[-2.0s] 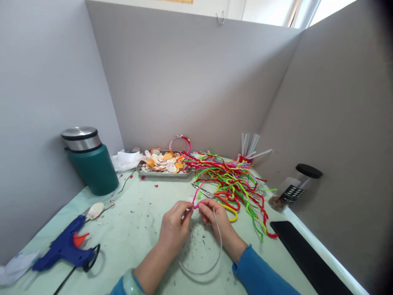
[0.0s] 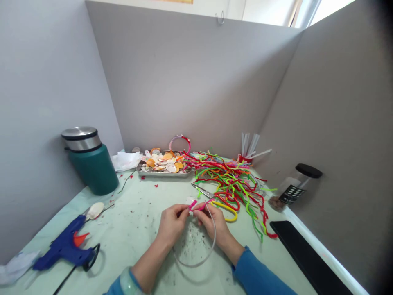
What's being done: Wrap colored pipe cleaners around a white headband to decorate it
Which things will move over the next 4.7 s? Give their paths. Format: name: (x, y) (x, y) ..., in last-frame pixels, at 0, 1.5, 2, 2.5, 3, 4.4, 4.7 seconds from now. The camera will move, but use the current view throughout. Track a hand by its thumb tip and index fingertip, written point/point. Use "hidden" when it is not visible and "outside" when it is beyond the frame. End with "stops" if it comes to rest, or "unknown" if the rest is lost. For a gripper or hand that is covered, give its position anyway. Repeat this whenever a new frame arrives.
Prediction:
white headband: (216, 234) (217, 244) (220, 244) (219, 238) (220, 241) (214, 235) (217, 240)
left hand: (189, 209)/(193, 208) (195, 207)/(192, 219) (194, 208)/(193, 212) (189, 212)/(195, 205) (191, 210)/(197, 208) (189, 209)/(192, 208) (193, 210)/(195, 212)
right hand: (194, 211)/(194, 212) (197, 207)/(197, 209) (198, 208)/(198, 208) (202, 203)/(201, 205) (200, 204)/(200, 206) (192, 216)/(192, 212) (198, 205)/(197, 208)

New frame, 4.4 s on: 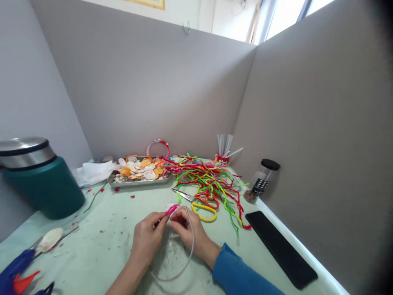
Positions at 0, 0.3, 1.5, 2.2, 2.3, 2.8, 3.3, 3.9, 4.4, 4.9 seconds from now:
white headband: (193, 239) (196, 244) (197, 256) (200, 243) (200, 244) (200, 246) (195, 238) (190, 235) (196, 241) (196, 244)
pink pipe cleaner: (173, 210) (175, 210) (169, 220) (173, 212) (172, 212) (173, 215) (172, 210) (170, 209) (173, 212) (172, 217)
left hand: (167, 217)/(171, 216) (172, 218)/(174, 219) (172, 218)/(169, 229) (168, 219)/(174, 214) (168, 220)/(174, 213) (169, 219)/(176, 217) (165, 215)/(170, 216) (166, 214)/(170, 217) (167, 219)/(173, 212) (170, 218)/(175, 221)
right hand: (170, 224)/(170, 221) (176, 212)/(176, 215) (174, 217)/(175, 222) (178, 208)/(180, 215) (178, 208)/(180, 215) (176, 211)/(178, 217) (176, 212)/(176, 208) (174, 216)/(173, 220) (173, 218)/(170, 221) (174, 213)/(175, 214)

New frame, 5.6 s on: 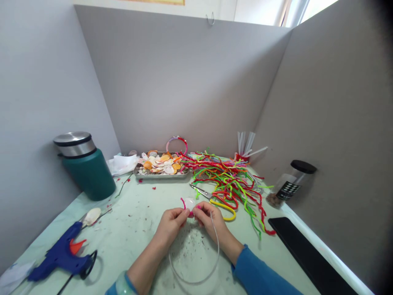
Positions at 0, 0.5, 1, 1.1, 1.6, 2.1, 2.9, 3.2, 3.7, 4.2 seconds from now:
white headband: (219, 245) (218, 238) (221, 241) (220, 241) (216, 235) (211, 229) (215, 235) (216, 240) (218, 242) (218, 237)
pink pipe cleaner: (190, 213) (193, 206) (194, 208) (194, 209) (192, 205) (190, 202) (191, 205) (191, 210) (191, 211) (194, 207)
left hand: (191, 208)/(187, 221) (189, 209)/(190, 209) (189, 213)/(196, 209) (189, 212)/(196, 210) (187, 208)/(191, 209) (186, 207)/(189, 207) (187, 209)/(190, 211) (191, 210)/(193, 217) (190, 209)/(190, 221) (187, 212)/(194, 205)
right hand: (193, 209)/(196, 216) (199, 203)/(202, 211) (197, 204)/(200, 213) (197, 205)/(200, 213) (192, 212)/(191, 208) (194, 211)/(192, 214) (194, 210)/(196, 203) (195, 207)/(196, 207) (195, 206)/(196, 210) (199, 203)/(200, 207)

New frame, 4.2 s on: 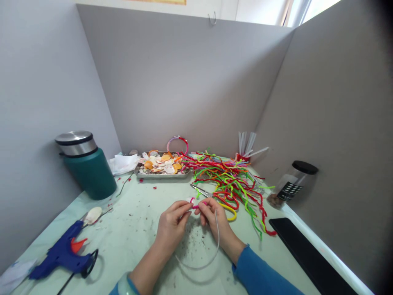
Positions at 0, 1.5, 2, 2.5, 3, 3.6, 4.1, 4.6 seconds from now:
left hand: (188, 212)/(195, 205) (191, 210)/(193, 209) (189, 215)/(193, 213) (189, 212)/(194, 212) (192, 212)/(194, 214) (188, 206)/(189, 213) (188, 212)/(194, 207) (188, 213)/(195, 204)

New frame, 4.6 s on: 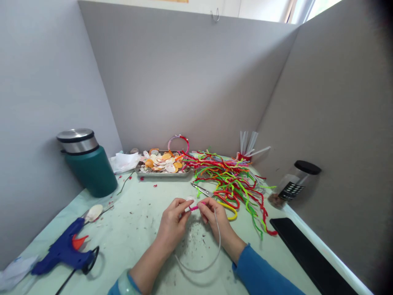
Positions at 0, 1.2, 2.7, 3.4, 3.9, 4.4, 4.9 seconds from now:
left hand: (188, 211)/(195, 202) (191, 211)/(194, 210) (190, 212)/(193, 217) (193, 209)/(191, 219) (188, 207)/(189, 213) (186, 207)/(186, 215) (189, 208)/(188, 211)

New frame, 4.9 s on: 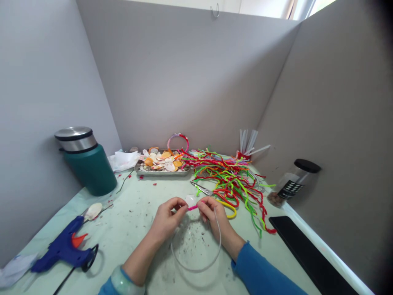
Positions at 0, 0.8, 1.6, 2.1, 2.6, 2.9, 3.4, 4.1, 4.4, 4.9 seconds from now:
white headband: (220, 237) (248, 262) (231, 242) (221, 244) (220, 235) (220, 235) (218, 236) (219, 238) stops
pink pipe cleaner: (192, 207) (196, 223) (194, 213) (192, 211) (194, 205) (195, 203) (193, 207) stops
left hand: (188, 207)/(188, 210) (197, 230)/(191, 228) (191, 213)/(187, 216) (192, 209)/(188, 218) (190, 208)/(187, 209) (186, 209)/(191, 205) (188, 209)/(191, 210) (193, 208)/(191, 215) (192, 207)/(189, 216) (188, 213)/(190, 216)
right hand: (198, 202)/(201, 208) (197, 213)/(199, 219) (198, 206)/(201, 212) (197, 206)/(199, 210) (200, 201)/(200, 205) (201, 199)/(201, 204) (199, 202)/(199, 206) stops

